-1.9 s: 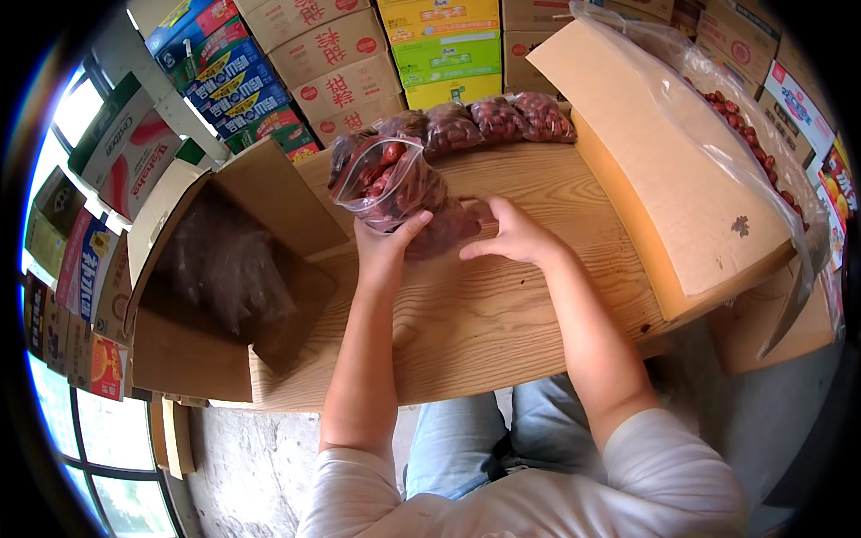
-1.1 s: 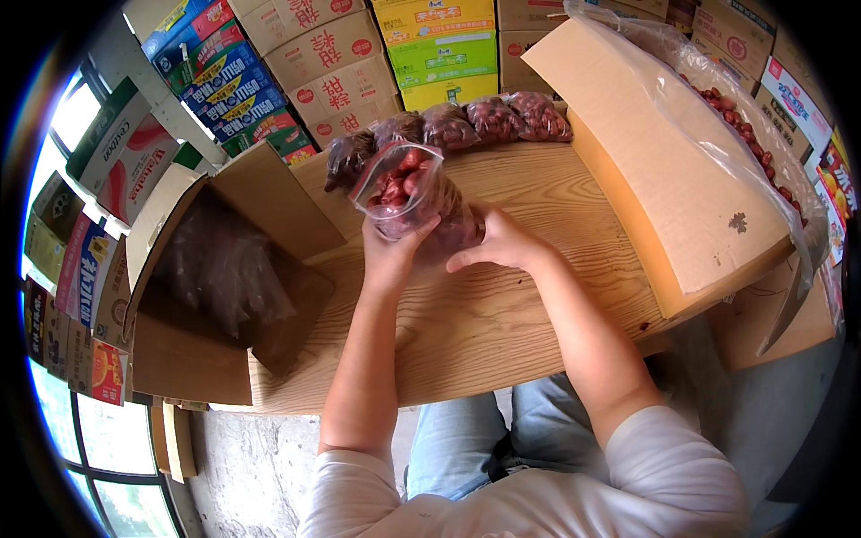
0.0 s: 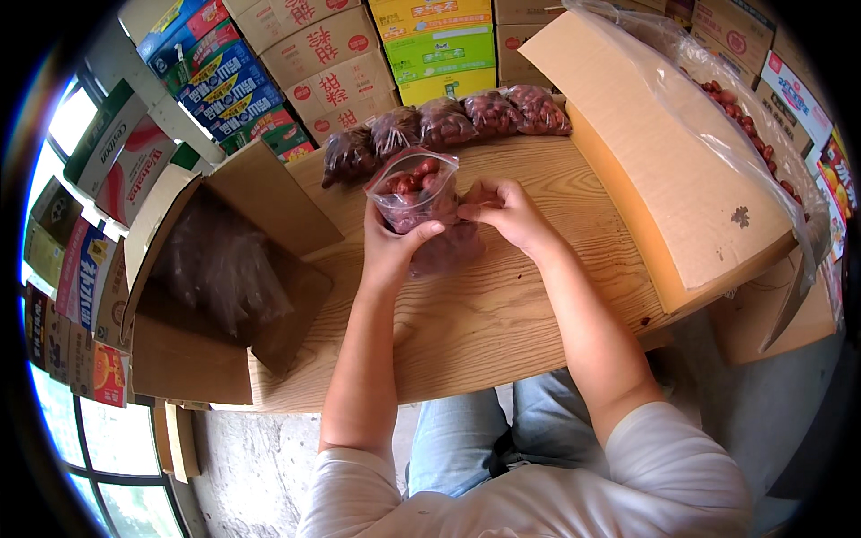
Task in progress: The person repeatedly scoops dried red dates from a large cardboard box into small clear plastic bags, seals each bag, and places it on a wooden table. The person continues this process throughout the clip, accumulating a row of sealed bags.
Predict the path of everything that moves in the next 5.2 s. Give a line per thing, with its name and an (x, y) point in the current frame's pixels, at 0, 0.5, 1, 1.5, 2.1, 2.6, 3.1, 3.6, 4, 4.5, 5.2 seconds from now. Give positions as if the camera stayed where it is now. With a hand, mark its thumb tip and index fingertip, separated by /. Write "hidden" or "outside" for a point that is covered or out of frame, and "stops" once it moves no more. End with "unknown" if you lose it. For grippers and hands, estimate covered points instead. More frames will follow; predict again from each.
clear zip bag of red dates: (425, 210) (427, 214) (426, 212) (432, 214) (431, 220) (439, 226) (440, 231) (438, 220) (439, 222) (428, 223) (438, 222)
dried red date: hidden hidden hidden hidden hidden hidden (454, 194) (756, 139) hidden hidden hidden
left hand: (442, 222)/(402, 178) (444, 221)/(405, 178) (460, 236)/(408, 178) (441, 226)/(407, 174) (448, 229)/(416, 180) (452, 223)/(430, 181) (452, 220)/(438, 185) (448, 216)/(427, 181) (453, 214)/(440, 180) (430, 206)/(421, 180) (456, 234)/(431, 182)
right hand: (460, 216)/(462, 210) (474, 187)/(467, 158) (480, 174)/(479, 172) (484, 172)/(483, 171) (483, 175)/(481, 174) (478, 178)/(480, 169) (454, 205)/(452, 190) (738, 161)/(793, 152) unknown

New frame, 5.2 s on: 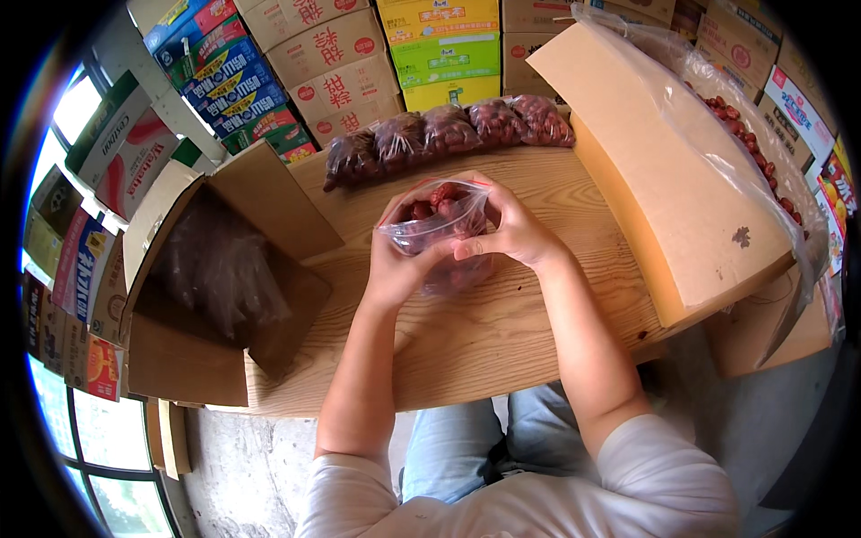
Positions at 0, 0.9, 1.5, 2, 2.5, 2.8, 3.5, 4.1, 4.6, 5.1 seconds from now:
left hand: (459, 245)/(435, 192) (447, 227)/(438, 194) (456, 240)/(428, 190) (457, 244)/(431, 188) (456, 241)/(432, 188) (458, 242)/(439, 197) (458, 241)/(443, 203) (462, 238)/(438, 193) (444, 227)/(434, 200) (436, 222)/(427, 200)
right hand: (455, 257)/(442, 188) (455, 245)/(448, 189) (452, 237)/(447, 179) (461, 218)/(475, 210) (467, 231)/(477, 221) (466, 218)/(480, 210) (475, 199)/(489, 190) (472, 200)/(467, 192) (479, 196)/(480, 188) (485, 193)/(490, 192)

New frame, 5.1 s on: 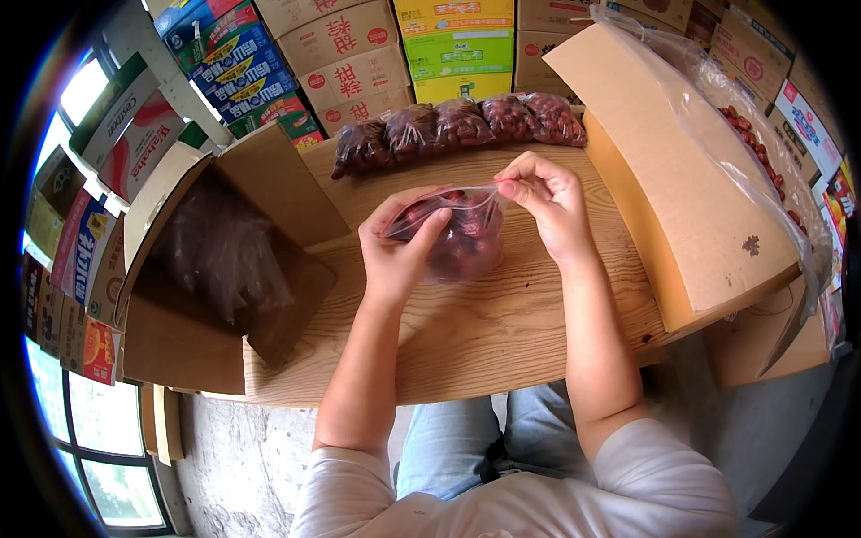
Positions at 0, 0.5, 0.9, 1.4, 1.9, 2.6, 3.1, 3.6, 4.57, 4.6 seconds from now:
dried red date: hidden hidden (504, 177) (786, 133) hidden hidden hidden hidden hidden hidden
left hand: (448, 213)/(439, 191) (457, 218)/(451, 192) (455, 214)/(449, 190) (451, 209)/(450, 184) (447, 210)/(444, 181) (473, 237)/(447, 181) (466, 227)/(444, 178) (458, 218)/(449, 192) (446, 210)/(445, 204) (445, 210)/(444, 204)
right hand: (498, 186)/(503, 186) (482, 197)/(483, 196) (500, 188)/(509, 167) (760, 134)/(802, 135) (484, 197)/(484, 170) (438, 211)/(436, 197) (441, 195)/(430, 186) (498, 193)/(503, 187) stops

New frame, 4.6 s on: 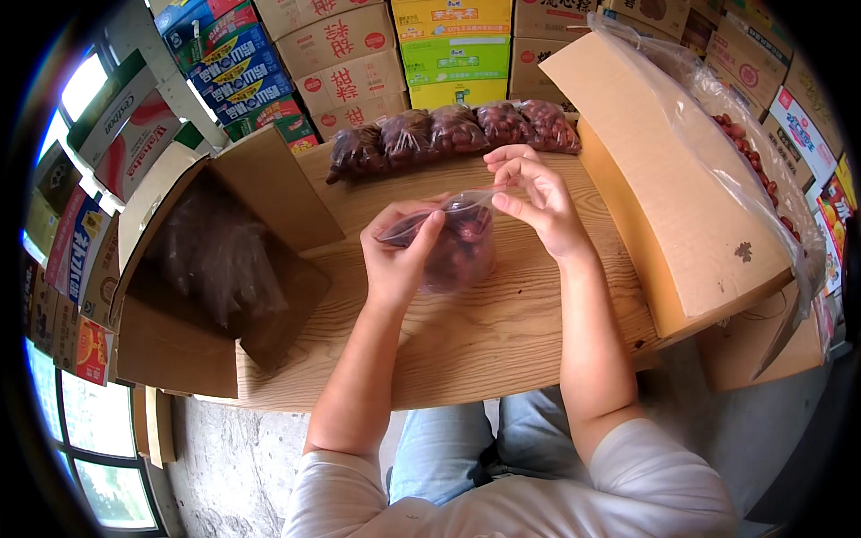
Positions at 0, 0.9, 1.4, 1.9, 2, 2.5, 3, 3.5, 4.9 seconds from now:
left hand: (440, 216)/(440, 211) (450, 221)/(449, 214) (404, 206)/(403, 199) (409, 205)/(408, 204) (416, 207)/(416, 205) (421, 208)/(420, 205) (420, 217)/(418, 207) (409, 215)/(406, 206) (438, 215)/(436, 205)
right hand: (492, 199)/(500, 192) (471, 213)/(484, 209) (478, 192)/(480, 191) (476, 194)/(479, 191) (474, 196)/(476, 192) (473, 199)/(474, 195) (470, 202)/(475, 200) (466, 202)/(470, 200) (468, 210)/(474, 203)

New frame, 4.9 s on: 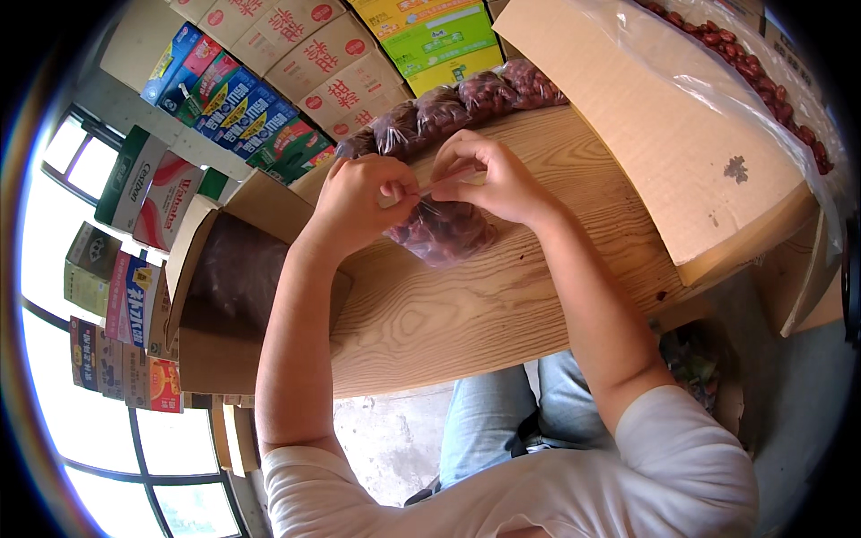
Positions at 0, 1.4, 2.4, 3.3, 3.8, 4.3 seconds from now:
left hand: (412, 203)/(409, 194) (412, 205)/(399, 201) (372, 219)/(362, 217) outside/(575, 525) outside/(604, 509) (560, 522)/(615, 453)
right hand: (435, 192)/(440, 184) (433, 192)/(442, 179) (454, 170)/(466, 165) (453, 171)/(457, 165) (454, 170)/(458, 167) (454, 169)/(464, 169)

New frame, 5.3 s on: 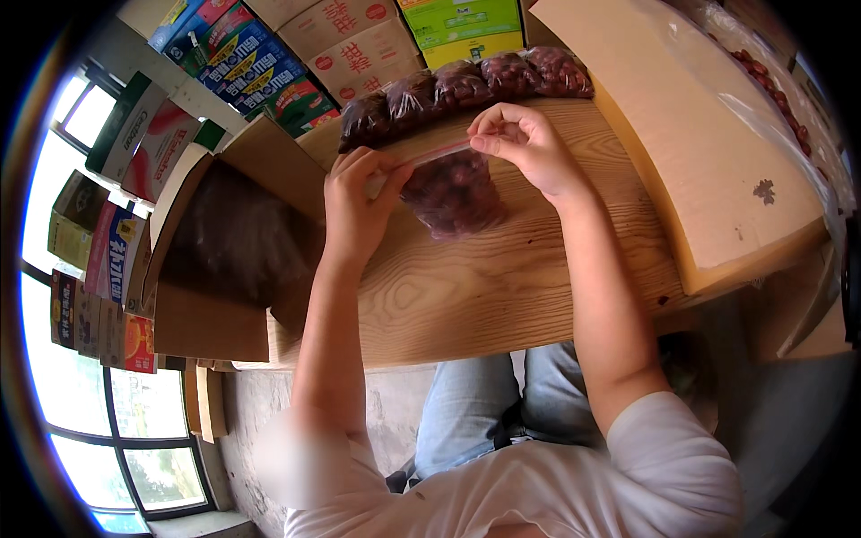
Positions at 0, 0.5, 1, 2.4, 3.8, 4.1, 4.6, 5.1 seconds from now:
clear zip bag of red dates: (451, 191) (459, 191) (462, 185) (507, 30) (529, 53) stops
empty clear zip bag: hidden hidden hidden hidden (298, 249) (425, 322) (475, 366) (524, 387)
left hand: (408, 171)/(398, 168) (435, 160)/(424, 156) (408, 154)/(405, 130) (384, 310)/(385, 301) (326, 302)/(325, 281) (355, 402)/(375, 402) (447, 379)/(402, 342) (481, 390)/(476, 382)
right hand: (472, 142)/(477, 138) (474, 142)/(480, 139) (471, 133)/(479, 130) (541, 61)/(509, 40) (511, 297)/(497, 237) (461, 313)/(464, 224) (527, 347)/(528, 343) (569, 360)/(581, 356)

